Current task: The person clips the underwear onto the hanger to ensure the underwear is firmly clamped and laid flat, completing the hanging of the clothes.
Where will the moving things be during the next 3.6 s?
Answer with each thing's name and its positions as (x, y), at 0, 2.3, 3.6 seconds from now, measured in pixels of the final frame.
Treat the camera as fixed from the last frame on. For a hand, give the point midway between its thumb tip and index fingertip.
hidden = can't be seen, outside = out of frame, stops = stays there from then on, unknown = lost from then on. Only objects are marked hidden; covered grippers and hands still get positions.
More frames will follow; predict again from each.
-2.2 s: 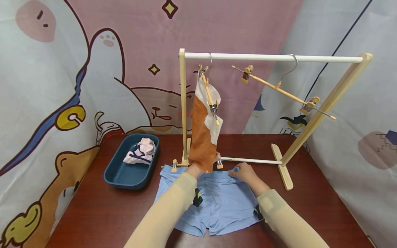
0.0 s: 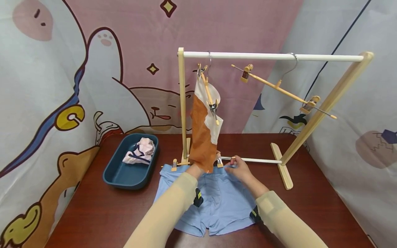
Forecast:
left hand: (220, 148) (213, 143) (214, 143)

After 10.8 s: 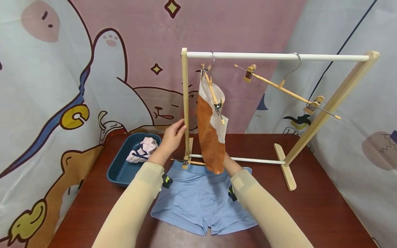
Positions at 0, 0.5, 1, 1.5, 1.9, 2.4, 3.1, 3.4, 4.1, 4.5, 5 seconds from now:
light blue boxer shorts: hidden (213, 200) (220, 197) (228, 188) (237, 189) (250, 180) (257, 161) (255, 145) (252, 116) (250, 117) (249, 121)
wooden clip hanger: hidden (222, 167) (228, 166) (236, 158) (246, 158) (257, 153) (254, 132) (252, 119) (251, 83) (246, 83) (245, 88)

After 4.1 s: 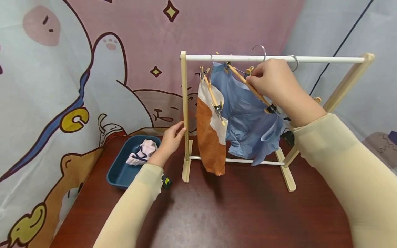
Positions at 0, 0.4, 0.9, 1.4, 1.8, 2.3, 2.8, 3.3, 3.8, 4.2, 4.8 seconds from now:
wooden clip hanger: (249, 85) (245, 85) (243, 89) stops
left hand: (189, 125) (189, 125) (189, 125) (188, 125) (189, 125) (189, 125) (188, 125) (189, 125) (173, 132) (152, 148) (142, 177)
right hand: (252, 81) (249, 82) (248, 87) (250, 87) (250, 88) (253, 91) (261, 91) (262, 98) (245, 118) (208, 148) (169, 162)

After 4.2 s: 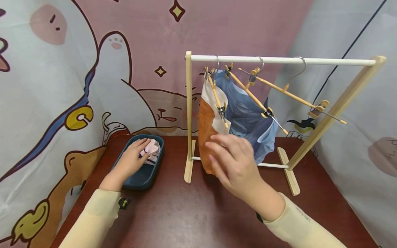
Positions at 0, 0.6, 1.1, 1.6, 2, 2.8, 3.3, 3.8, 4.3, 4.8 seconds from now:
pink briefs with navy trim: (150, 151) (150, 151) (150, 151) (144, 152) (143, 154) (141, 157) (140, 161) (138, 167) (142, 152) (154, 149)
left hand: (155, 148) (145, 177) (140, 186) stops
right hand: (212, 149) (172, 162) (160, 159) (148, 162) (150, 162) (145, 170) (149, 169) (154, 156) (163, 140) (176, 130)

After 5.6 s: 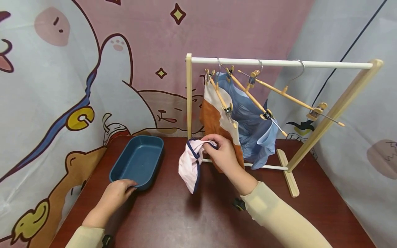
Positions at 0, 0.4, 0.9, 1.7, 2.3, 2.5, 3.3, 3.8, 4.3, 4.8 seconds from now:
pink briefs with navy trim: (191, 164) (203, 174) (209, 186) (202, 193) (208, 191) (210, 190) (209, 197) (206, 199) (205, 198) (208, 195)
left hand: (140, 188) (140, 188) (141, 188) (169, 178) (207, 186) (212, 190) (213, 194) (200, 176) (192, 173) (185, 171)
right hand: (208, 143) (217, 154) (215, 172) (207, 183) (224, 180) (227, 178) (224, 175) (223, 183) (228, 189) (239, 188)

